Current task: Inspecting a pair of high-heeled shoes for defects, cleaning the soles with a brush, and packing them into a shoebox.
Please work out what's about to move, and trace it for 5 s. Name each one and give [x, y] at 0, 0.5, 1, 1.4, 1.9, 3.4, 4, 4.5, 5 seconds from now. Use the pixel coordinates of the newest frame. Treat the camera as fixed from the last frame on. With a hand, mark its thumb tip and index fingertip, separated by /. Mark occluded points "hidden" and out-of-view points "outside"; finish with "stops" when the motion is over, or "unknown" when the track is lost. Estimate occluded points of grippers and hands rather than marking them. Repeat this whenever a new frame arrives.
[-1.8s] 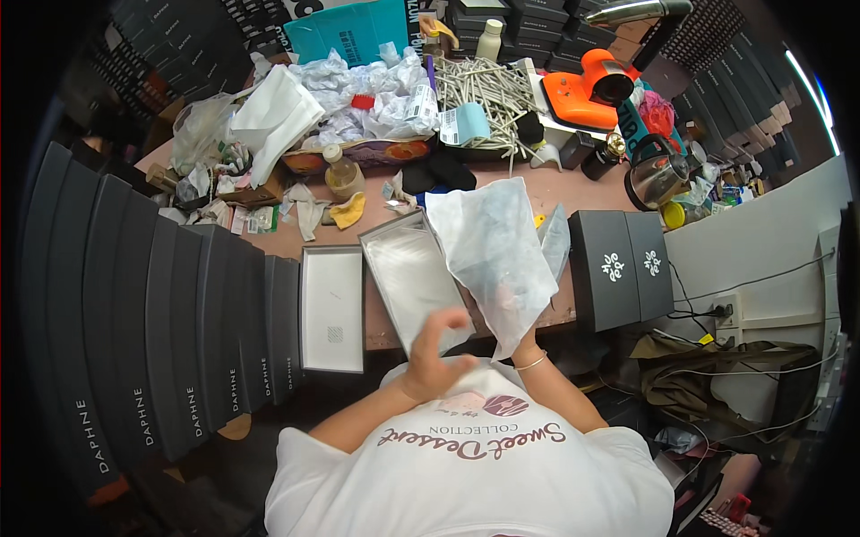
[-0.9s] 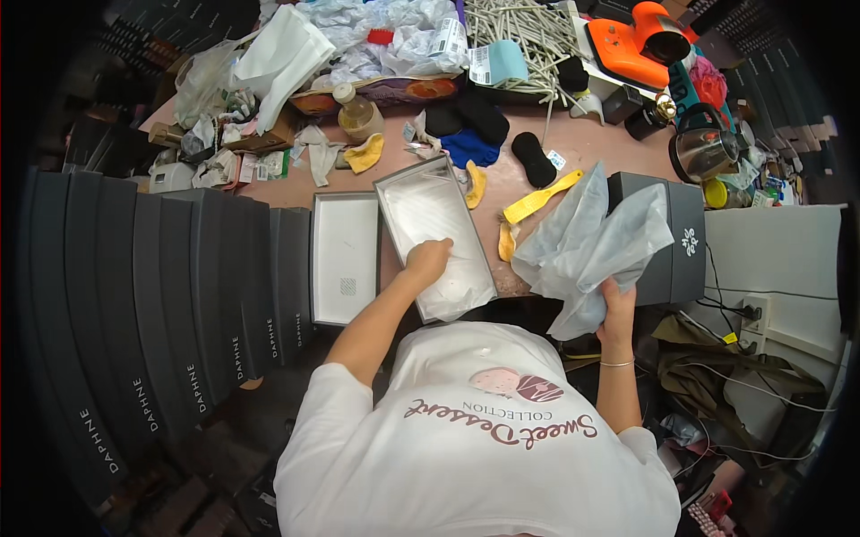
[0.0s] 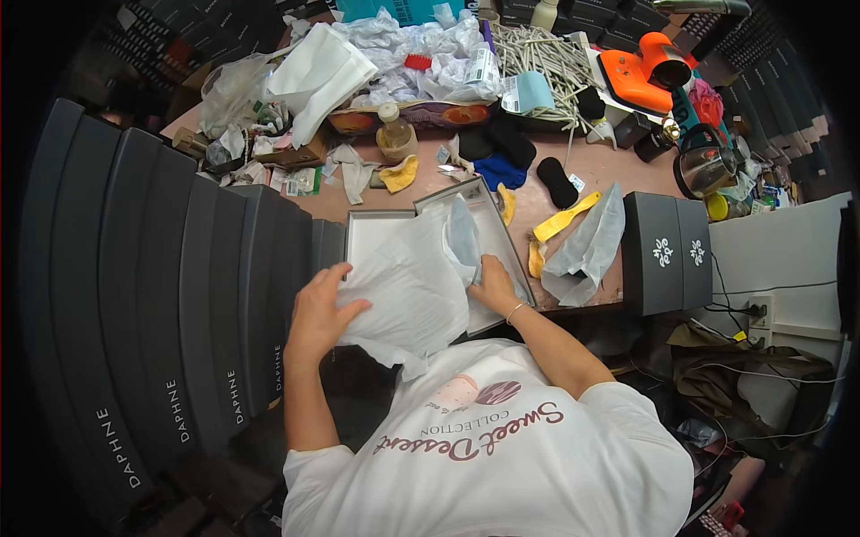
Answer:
shoe in white dust bag: [462, 242] [573, 204] [460, 226] [455, 239] [452, 259] [462, 248] hidden hidden hidden
shoe in white dust bag: [587, 248] [587, 248] [587, 248] [587, 248] [587, 248] [640, 238] [504, 261] [508, 252] [474, 238]
white tissue paper sheet: [406, 289] [467, 256] [433, 267] [494, 253] [498, 248] [527, 229] [552, 236] stops
left hand: [364, 303]/[351, 278] [371, 279]/[368, 269] [365, 261]/[362, 247] [411, 297]/[397, 291] [435, 317]/[433, 311] [525, 266]/[531, 246] [468, 302]/[459, 258] [424, 243]/[433, 195] [487, 240]/[459, 231]
right hand: [471, 290]/[481, 262] [595, 241]/[602, 216] [478, 281]/[466, 256] [462, 279]/[462, 255] [462, 297]/[471, 274] [624, 246]/[626, 235] [524, 345]/[498, 322] [513, 302]/[516, 269] [515, 314]/[510, 304]

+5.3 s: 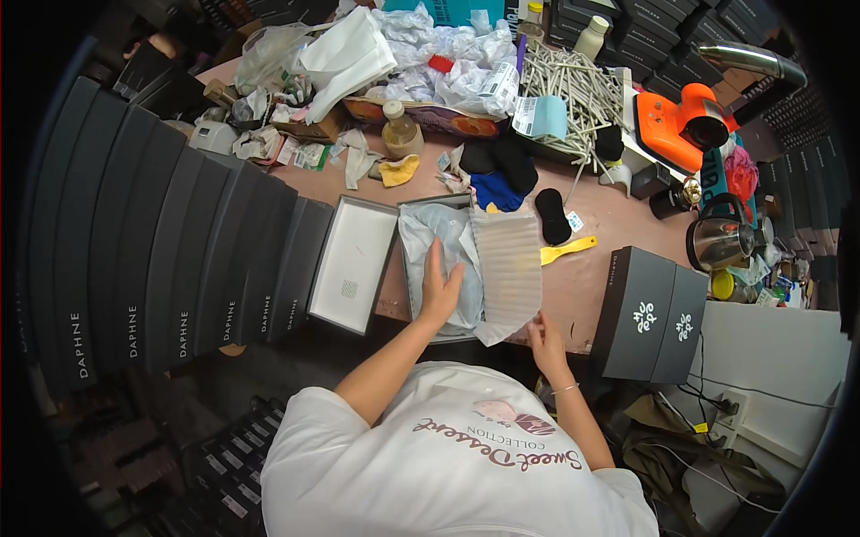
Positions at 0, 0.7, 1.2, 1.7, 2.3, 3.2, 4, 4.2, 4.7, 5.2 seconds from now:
white tissue paper sheet: [508, 271] [443, 268] [438, 260] [408, 232] hidden hidden hidden hidden hidden hidden
gray shoebox base: [441, 268] [441, 268] [441, 268] [411, 266] hidden hidden hidden hidden hidden hidden
gray shoebox lid with white emblem: [352, 263] [352, 263] [348, 266] [455, 273] [593, 291] hidden [709, 332] stops
gray shoebox base: hidden hidden hidden hidden hidden hidden [331, 335] [394, 348] [411, 319] [436, 322]
gray DAPHNE shoebox lid: hidden hidden hidden hidden hidden hidden [283, 184] [406, 282] [435, 250] [441, 241]
left hand: [458, 261]/[440, 243] [461, 349]/[446, 318] [381, 307]/[370, 300] [421, 306]/[404, 282] [512, 336]/[521, 308] [415, 382]/[409, 355] [313, 300]/[356, 272] [366, 284]/[405, 269] [385, 271]/[414, 262] [395, 267]/[399, 266]
right hand: [531, 328]/[534, 314] [440, 245]/[433, 221] [439, 324]/[430, 301] [483, 275]/[496, 261] [616, 325]/[626, 289] unknown

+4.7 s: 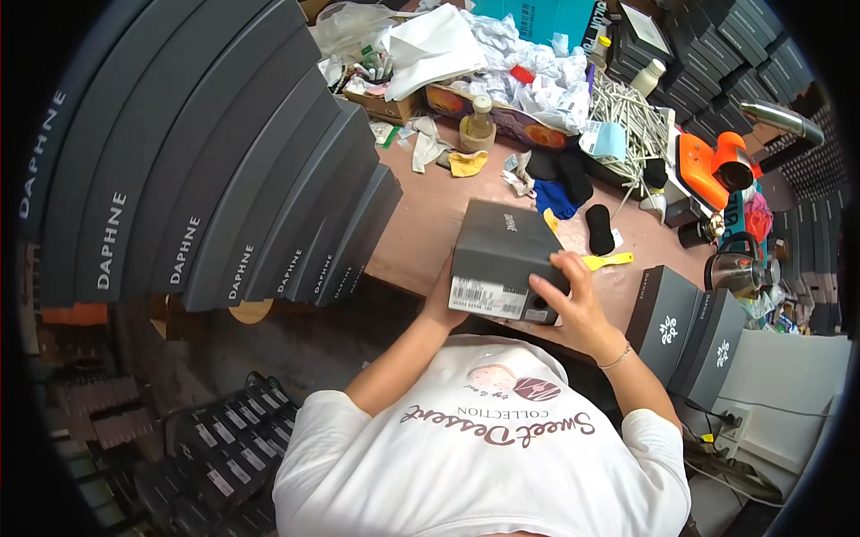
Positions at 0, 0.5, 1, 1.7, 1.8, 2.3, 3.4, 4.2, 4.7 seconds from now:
gray shoebox base: [497, 293] [505, 304] [524, 240] stops
gray DAPHNE shoebox lid: [508, 239] [504, 233] [416, 219] [424, 218] stops
silver high-heeled sandal: hidden hidden [508, 267] [508, 264] [491, 272] [469, 336] [466, 346] [463, 342] [459, 344]
black wiping cloth: [599, 228] [599, 228] [599, 228] [599, 228] [599, 228] [595, 218] [507, 308] [509, 310] [501, 272]
left hand: [456, 251]/[481, 249] [461, 251]/[458, 252] [412, 254]/[404, 217] [492, 205]/[510, 211] [497, 226]/[508, 233] [486, 307]/[490, 286] [483, 317]/[498, 306] [477, 315]/[492, 298] [476, 313]/[491, 297]
right hand: [533, 329]/[536, 280] [544, 270]/[541, 257] [505, 290]/[516, 269] [504, 312]/[512, 307] [481, 330]/[481, 309] [591, 228]/[602, 215] [512, 329]/[506, 317] [503, 327]/[503, 314] [499, 298]/[502, 288]

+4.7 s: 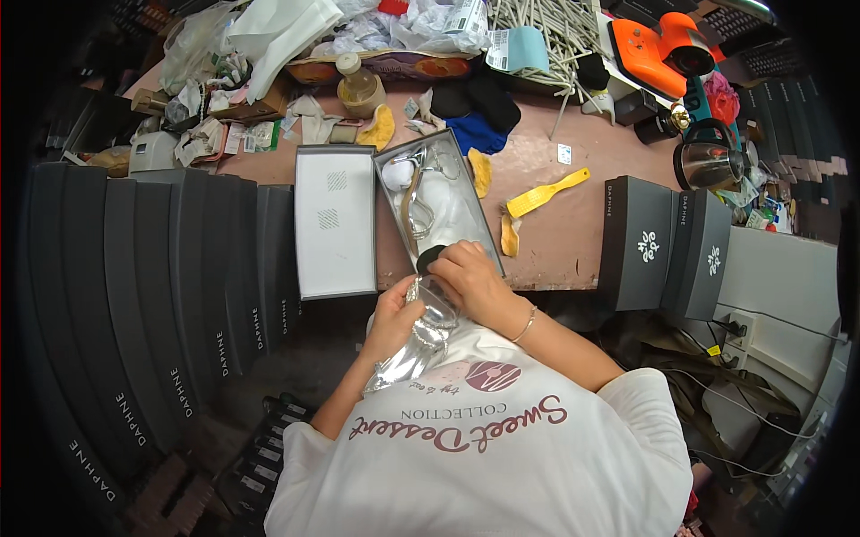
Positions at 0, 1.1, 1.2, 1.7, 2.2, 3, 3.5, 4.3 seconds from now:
silver high-heeled sandal: [419, 338] [417, 324] [416, 336] [370, 289] [362, 265] [324, 240] [334, 254] [334, 254]
silver high-heeled sandal: [414, 191] [414, 191] [414, 191] [414, 191] [414, 191] [414, 191] [419, 187] [397, 218]
black wiping cloth: [431, 259] [473, 248] [439, 275] [484, 231] [436, 253] [469, 253] [481, 262] [477, 270]
left hand: [423, 305]/[435, 280] [421, 291]/[428, 266] [429, 291]/[436, 267] [363, 238]/[398, 241] [363, 212]/[385, 193] [321, 204]/[385, 175] [415, 208]/[404, 197] [366, 231]/[374, 212]
right hand: [441, 286]/[439, 275] [480, 272]/[479, 260] [450, 295]/[442, 289] [484, 226]/[483, 215] [448, 264]/[434, 243] [480, 268]/[475, 246] [489, 268]/[486, 251] [463, 243]/[449, 222]

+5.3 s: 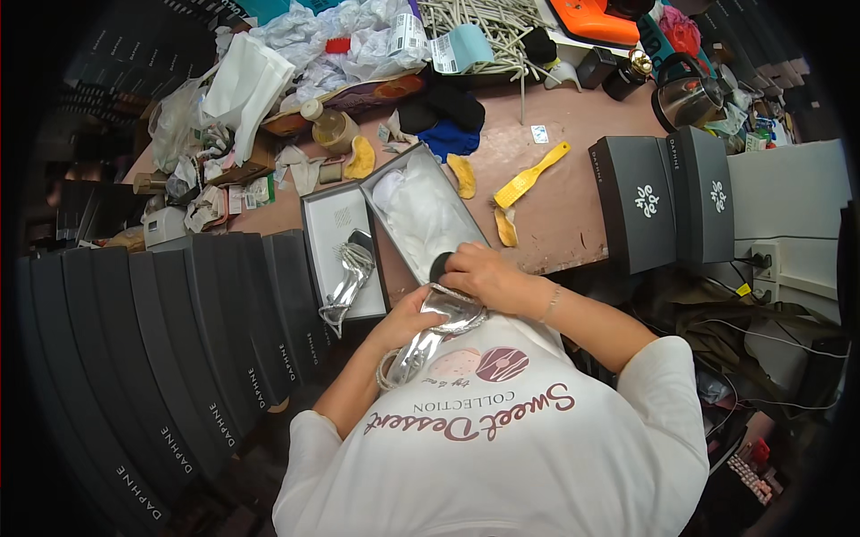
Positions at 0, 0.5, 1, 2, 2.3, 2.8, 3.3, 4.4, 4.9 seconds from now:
silver high-heeled sandal: [430, 333] [419, 267] [405, 252] [399, 269] [418, 282] [411, 285] [382, 262] [369, 230] [401, 277]
black wiping cloth: [442, 267] [463, 145] [475, 168] stops
small yellow-white rag: [505, 227] [505, 227] [505, 227] [505, 218] [468, 226] [431, 249] [364, 152] [450, 91] [440, 110]
clear plastic bottle: [329, 126] [329, 126] [329, 126] [329, 126] [329, 126] [329, 126] [329, 126] [396, 80] [386, 97]
left hand: [444, 321]/[453, 292] [418, 260]/[422, 238] [387, 246]/[382, 231] [343, 249]/[410, 218] [377, 254]/[424, 237] [363, 268]/[417, 248] [326, 246]/[374, 218] [302, 211]/[349, 181] [344, 255]/[380, 221]
right hand: [460, 293]/[447, 286] [471, 175]/[471, 140] [410, 283]/[407, 261] [499, 234]/[502, 215] [476, 217]/[461, 212] [436, 262]/[432, 250] [376, 159]/[365, 149] [447, 66]/[446, 61] [439, 83]/[435, 81]

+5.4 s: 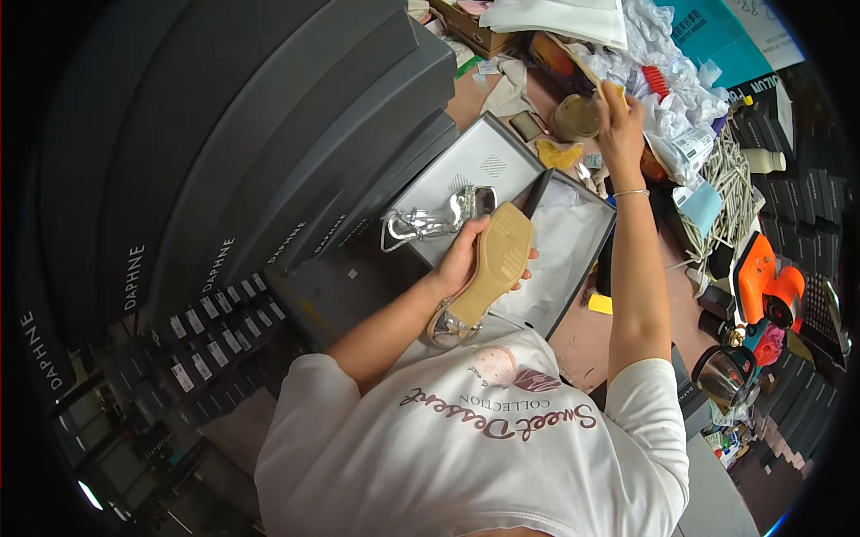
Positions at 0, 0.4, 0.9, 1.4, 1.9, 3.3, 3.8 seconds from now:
silver high-heeled sandal: [490, 268] [505, 292] [517, 297] [522, 302] [522, 313] [522, 284] [514, 290]
small yellow-white rag: [618, 94] [487, 331] [498, 341] [493, 343] [464, 374] [481, 315] [466, 351]
left hand: [485, 216]/[526, 232] [504, 242]/[544, 263] [517, 248]/[554, 275] [530, 258]/[570, 271] [537, 267]/[567, 275] [525, 236]/[558, 243] [525, 240]/[558, 248]
right hand: [600, 103]/[606, 82] [496, 356]/[492, 336] [502, 358]/[501, 346] [496, 364]/[494, 344] [472, 382]/[468, 367] [488, 322]/[488, 315] [477, 358]/[475, 346]

